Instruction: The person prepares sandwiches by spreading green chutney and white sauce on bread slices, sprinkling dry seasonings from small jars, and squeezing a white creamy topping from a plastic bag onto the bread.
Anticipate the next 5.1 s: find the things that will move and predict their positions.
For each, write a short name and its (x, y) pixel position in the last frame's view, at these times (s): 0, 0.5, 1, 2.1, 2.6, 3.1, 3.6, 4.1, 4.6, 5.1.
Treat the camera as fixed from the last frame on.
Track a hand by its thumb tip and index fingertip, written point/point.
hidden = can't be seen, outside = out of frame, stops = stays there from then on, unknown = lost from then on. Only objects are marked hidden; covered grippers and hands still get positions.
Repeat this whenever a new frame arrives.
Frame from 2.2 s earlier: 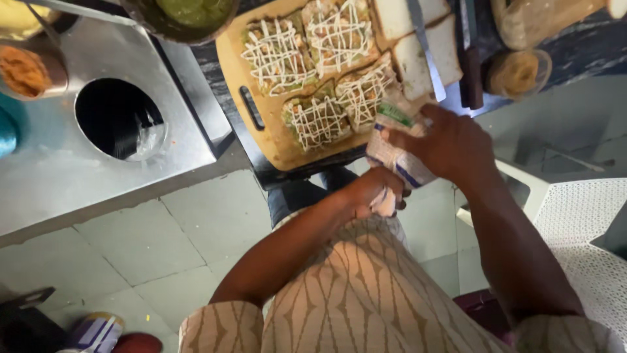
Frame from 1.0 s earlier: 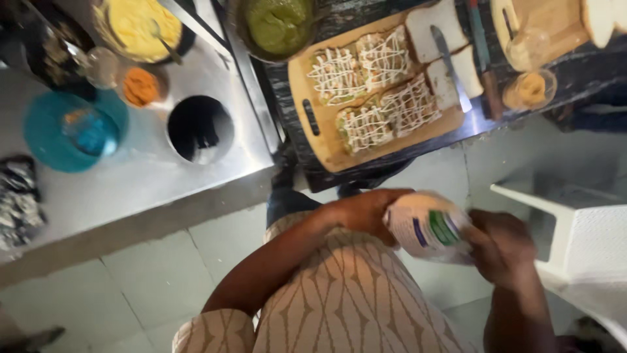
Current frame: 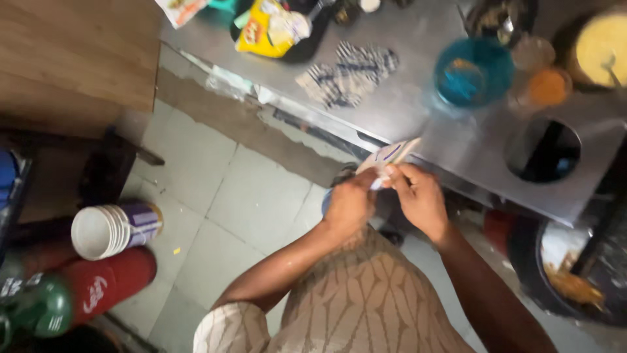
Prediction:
white sauce pouch: (388, 160) outside outside hidden hidden hidden hidden hidden hidden hidden
left hand: (371, 188)/(374, 165) outside outside (449, 242)/(443, 235) (503, 286)/(494, 279) (583, 349)/(570, 343) outside outside outside outside
right hand: (392, 169)/(392, 171) (379, 154)/(390, 153) (389, 288)/(387, 297) outside outside outside outside outside outside outside

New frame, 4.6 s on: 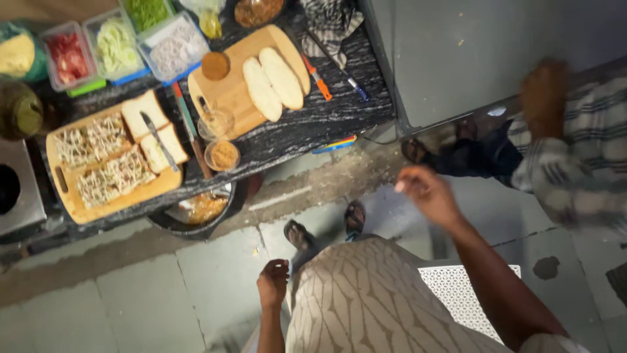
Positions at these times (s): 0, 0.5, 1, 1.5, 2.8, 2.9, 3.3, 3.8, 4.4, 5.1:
Milky Mist pizza cheese bag: hidden (387, 34) (295, 119) (66, 272) outside outside outside outside outside outside
left hand: (285, 263)/(286, 259) (314, 214)/(303, 191) (328, 191)/(291, 147) (111, 333)/(106, 284) outside outside outside outside outside outside
right hand: (407, 186)/(408, 174) (410, 54)/(390, 50) (342, 152)/(299, 137) (104, 245)/(93, 218) (51, 208)/(47, 215) (56, 214)/(57, 214) (77, 212)/(73, 209) (105, 199)/(93, 197) (93, 203)/(79, 199) (24, 201)/(7, 207)

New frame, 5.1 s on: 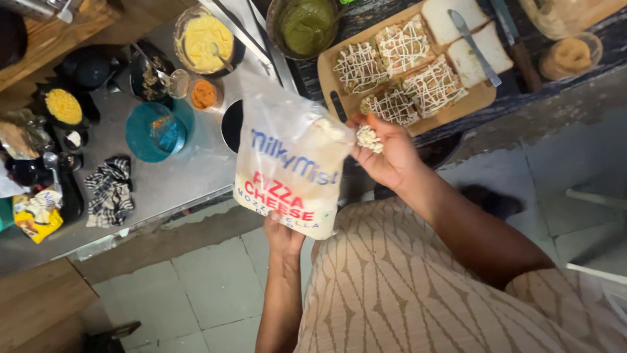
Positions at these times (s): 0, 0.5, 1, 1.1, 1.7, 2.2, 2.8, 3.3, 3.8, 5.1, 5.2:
Milky Mist pizza cheese bag: (289, 162) (227, 213) (207, 246) (206, 251) (203, 250) (191, 262) (185, 262) (188, 255) (188, 247) (344, 141) (342, 142)
left hand: (279, 214)/(285, 178) (238, 246)/(256, 191) (234, 260)/(251, 209) (232, 261)/(249, 211) (236, 254)/(253, 211) (233, 251)/(250, 213) (234, 243)/(251, 213) (232, 241)/(249, 210) (233, 240)/(249, 206) (355, 203)/(307, 158) (354, 205)/(308, 161)
right hand: (372, 117)/(358, 124) (458, 65)/(454, 61) (441, 71)/(442, 72) (444, 68)/(441, 72) (437, 64)/(440, 67) (443, 64)/(452, 64) (451, 65)/(456, 72) (439, 84)/(442, 80) (454, 92)/(447, 87) (409, 109)/(387, 107) (406, 110)/(385, 107)

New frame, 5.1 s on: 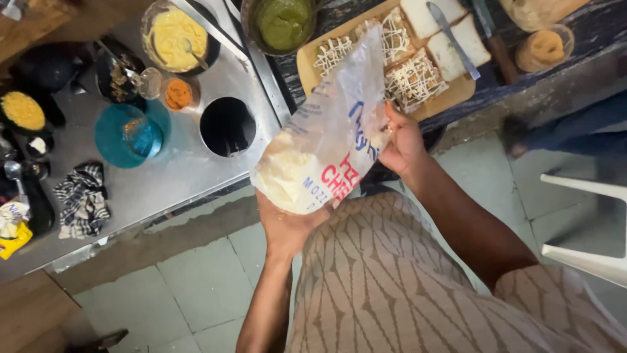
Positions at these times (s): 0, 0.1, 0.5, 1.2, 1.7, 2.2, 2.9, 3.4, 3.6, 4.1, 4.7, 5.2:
Milky Mist pizza cheese bag: (325, 137) (323, 139) (320, 143) (259, 171) (212, 249) (198, 274) (194, 290) (233, 210) (301, 141) (356, 107) (338, 113) (268, 139)
left hand: (337, 202)/(287, 157) (336, 203)/(287, 160) (333, 207)/(299, 171) (273, 227)/(262, 187) (261, 273)/(246, 212) (256, 285)/(236, 227) (255, 291)/(229, 240) (269, 262)/(242, 226) (322, 208)/(289, 178) (370, 171)/(314, 135) (358, 174)/(311, 148) (263, 194)/(265, 152)
right hand: (389, 103)/(368, 101) (387, 104)/(366, 101) (376, 106)/(354, 105) (394, 73)/(388, 75) (417, 31)/(423, 30) (414, 24)/(412, 17) (389, 28)/(372, 30) (390, 36)/(378, 16) (382, 58)/(365, 66) (414, 74)/(392, 72) (394, 74)/(372, 73) (397, 73)/(387, 69)

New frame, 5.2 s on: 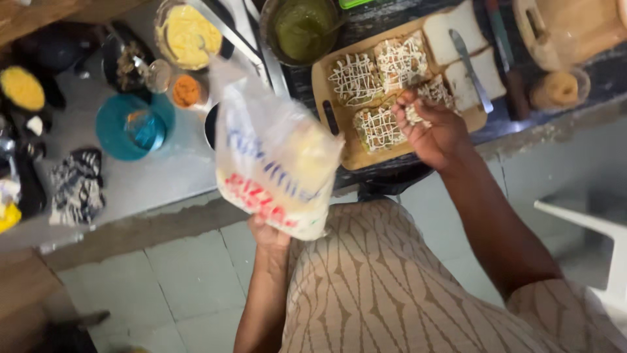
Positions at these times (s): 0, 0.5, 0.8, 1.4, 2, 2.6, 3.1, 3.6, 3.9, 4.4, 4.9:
Milky Mist pizza cheese bag: (274, 157) (114, 164) (71, 168) (23, 181) (124, 159) (323, 142) (304, 128) (260, 118) (203, 143) (129, 169) (110, 179)
left hand: (264, 214)/(269, 168) (124, 186)/(163, 153) (117, 172)/(147, 154) (78, 180)/(105, 157) (131, 200)/(150, 162) (288, 194)/(264, 128) (277, 187)/(252, 130) (232, 176)/(231, 139) (185, 193)/(207, 149) (137, 215)/(166, 157) (129, 219)/(155, 162)
right hand: (412, 103)/(402, 98) (408, 148)/(410, 141) (400, 153)/(400, 152) (396, 130)/(387, 120) (414, 132)/(408, 119) (383, 138)/(367, 126) (372, 127)/(356, 121) (353, 121)/(336, 117) (373, 108)/(365, 100) (368, 97)/(369, 89) (370, 54)/(369, 53)

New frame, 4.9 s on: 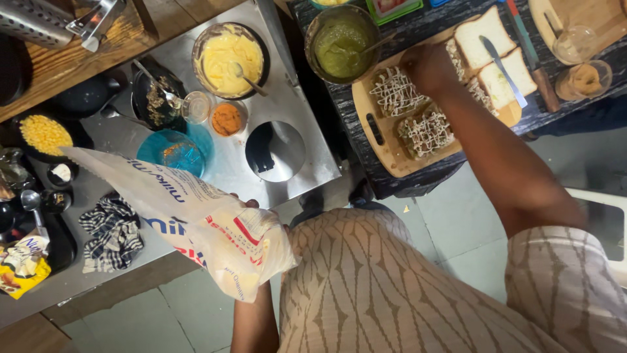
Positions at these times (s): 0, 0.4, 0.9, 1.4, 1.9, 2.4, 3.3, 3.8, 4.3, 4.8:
Milky Mist pizza cheese bag: (196, 218) (255, 180) (366, 138) (344, 139) (324, 144) (314, 144) (224, 197) (211, 208) (203, 228) (216, 209)
left hand: (223, 256)/(232, 195) (252, 238)/(245, 190) (371, 200)/(330, 150) (344, 203)/(310, 161) (322, 206)/(293, 165) (302, 207)/(280, 170) (243, 246)/(253, 191) (240, 254)/(250, 195) (234, 267)/(241, 205) (234, 262)/(238, 203)
right hand: (404, 66)/(402, 65) (417, 90)/(412, 73) (418, 126)/(400, 122) (405, 120)/(384, 116) (389, 132)/(370, 123) (388, 131)/(367, 128) (413, 100)/(416, 95) (421, 91)/(425, 84) (409, 62)/(400, 62) (410, 85)/(390, 78)

